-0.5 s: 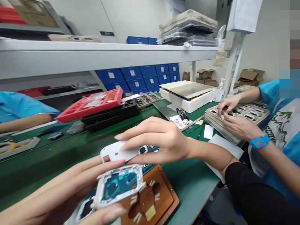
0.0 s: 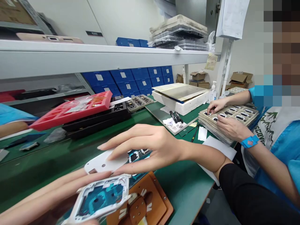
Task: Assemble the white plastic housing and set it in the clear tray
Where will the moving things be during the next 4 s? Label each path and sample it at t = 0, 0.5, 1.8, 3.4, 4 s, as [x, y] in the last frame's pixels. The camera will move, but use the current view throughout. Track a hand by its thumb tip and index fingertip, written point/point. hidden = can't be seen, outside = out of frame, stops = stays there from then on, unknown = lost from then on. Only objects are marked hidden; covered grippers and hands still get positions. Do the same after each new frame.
white plastic cover plate with slot: [105, 162] [111, 151] [103, 188] [110, 145] [112, 146]
white housing frame with blue film: hidden [85, 187] [57, 224] hidden [112, 173]
right hand: [110, 170]/[107, 163] [110, 168]/[115, 155] [117, 207]/[108, 177] [119, 157]/[122, 144] [120, 153]/[122, 142]

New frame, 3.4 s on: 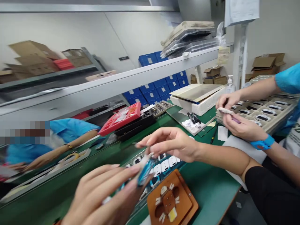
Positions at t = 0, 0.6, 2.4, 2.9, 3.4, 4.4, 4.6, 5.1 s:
white plastic cover plate with slot: [143, 147] [144, 147] [142, 149] [143, 149] [138, 153] [139, 175] stops
white housing frame with blue film: hidden [147, 167] hidden hidden [142, 173] [129, 181] [129, 181] [128, 184]
right hand: [150, 156]/[150, 146] [150, 153]/[150, 144] [148, 154]/[146, 148] [152, 170]/[150, 147] [147, 162]/[147, 147] [146, 179]/[138, 179] [146, 178]/[138, 182] [146, 181]/[135, 188]

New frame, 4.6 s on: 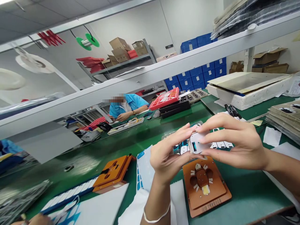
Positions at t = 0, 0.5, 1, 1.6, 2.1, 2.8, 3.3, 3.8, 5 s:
right hand: [204, 147]/[201, 147] [205, 149]/[199, 151] [205, 152]/[201, 152] [206, 150]/[201, 149] [206, 150]/[202, 150] [205, 150]/[202, 150] [206, 150]/[202, 150] [207, 150]/[202, 152] [207, 155]/[201, 155]

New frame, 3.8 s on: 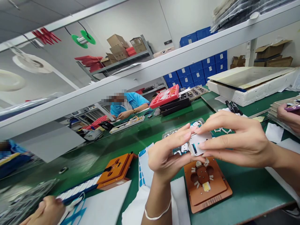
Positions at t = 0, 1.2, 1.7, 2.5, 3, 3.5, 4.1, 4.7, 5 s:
white plastic cover plate with slot: [199, 144] [199, 144] [198, 147] [195, 153] [195, 150] [196, 152] [193, 137] [197, 125] [195, 124]
white housing frame with blue film: [190, 146] [190, 147] [187, 151] [181, 159] [180, 155] [180, 157] [179, 141] [195, 122] [192, 120]
right hand: [206, 149]/[202, 150] [207, 154]/[200, 154] [203, 174]/[191, 170] [216, 169]/[200, 170] [213, 163]/[201, 163] [212, 158]/[198, 160] [205, 153]/[195, 126] [197, 128]/[188, 109] [200, 124]/[189, 110]

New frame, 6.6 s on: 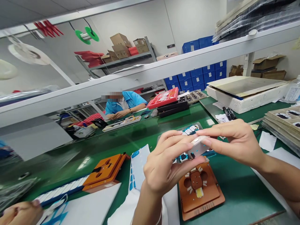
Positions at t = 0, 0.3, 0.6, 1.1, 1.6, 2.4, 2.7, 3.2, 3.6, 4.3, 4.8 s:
white plastic cover plate with slot: [199, 148] [199, 146] [197, 145] [201, 153] [202, 153] [201, 151] [191, 142] [194, 143] [194, 147] [200, 151] [205, 151]
white housing frame with blue film: [197, 141] [198, 141] [196, 139] [199, 145] [200, 146] [200, 144] [184, 140] [185, 143] [187, 143] [198, 143] [197, 150]
left hand: [205, 159]/[195, 148] [202, 155]/[196, 148] [203, 155]/[193, 145] [209, 169]/[195, 148] [210, 166]/[199, 152] [207, 164]/[198, 145] [199, 155]/[183, 139] [200, 152]/[186, 145] [202, 155]/[186, 150] [207, 155]/[194, 152] [208, 165]/[203, 142]
right hand: [201, 139]/[194, 137] [198, 141]/[192, 139] [200, 145]/[189, 134] [202, 147]/[195, 139] [202, 149]/[195, 144] [196, 150]/[193, 145] [198, 156]/[181, 124] [200, 154]/[185, 121] [205, 151]/[185, 124] [202, 141]/[193, 139] [199, 143]/[202, 146]

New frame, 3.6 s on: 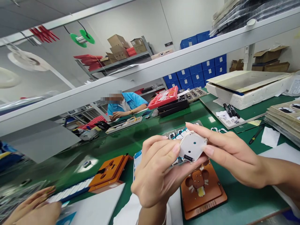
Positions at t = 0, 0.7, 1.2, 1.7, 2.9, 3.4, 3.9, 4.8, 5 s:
white plastic cover plate with slot: [192, 147] [198, 152] [203, 152] [194, 149] [187, 143] hidden hidden [194, 147] [196, 149]
white housing frame with blue film: [185, 143] [195, 143] [194, 150] [183, 148] [180, 142] hidden hidden [189, 146] [192, 148]
left hand: [201, 155]/[183, 151] [206, 154]/[191, 153] [208, 165]/[200, 142] [194, 167]/[189, 136] [178, 140]/[193, 124] unknown
right hand: [203, 151]/[182, 124] [200, 141]/[190, 140] [197, 143]/[200, 146] [195, 141]/[196, 131] [198, 145]/[187, 143] unknown

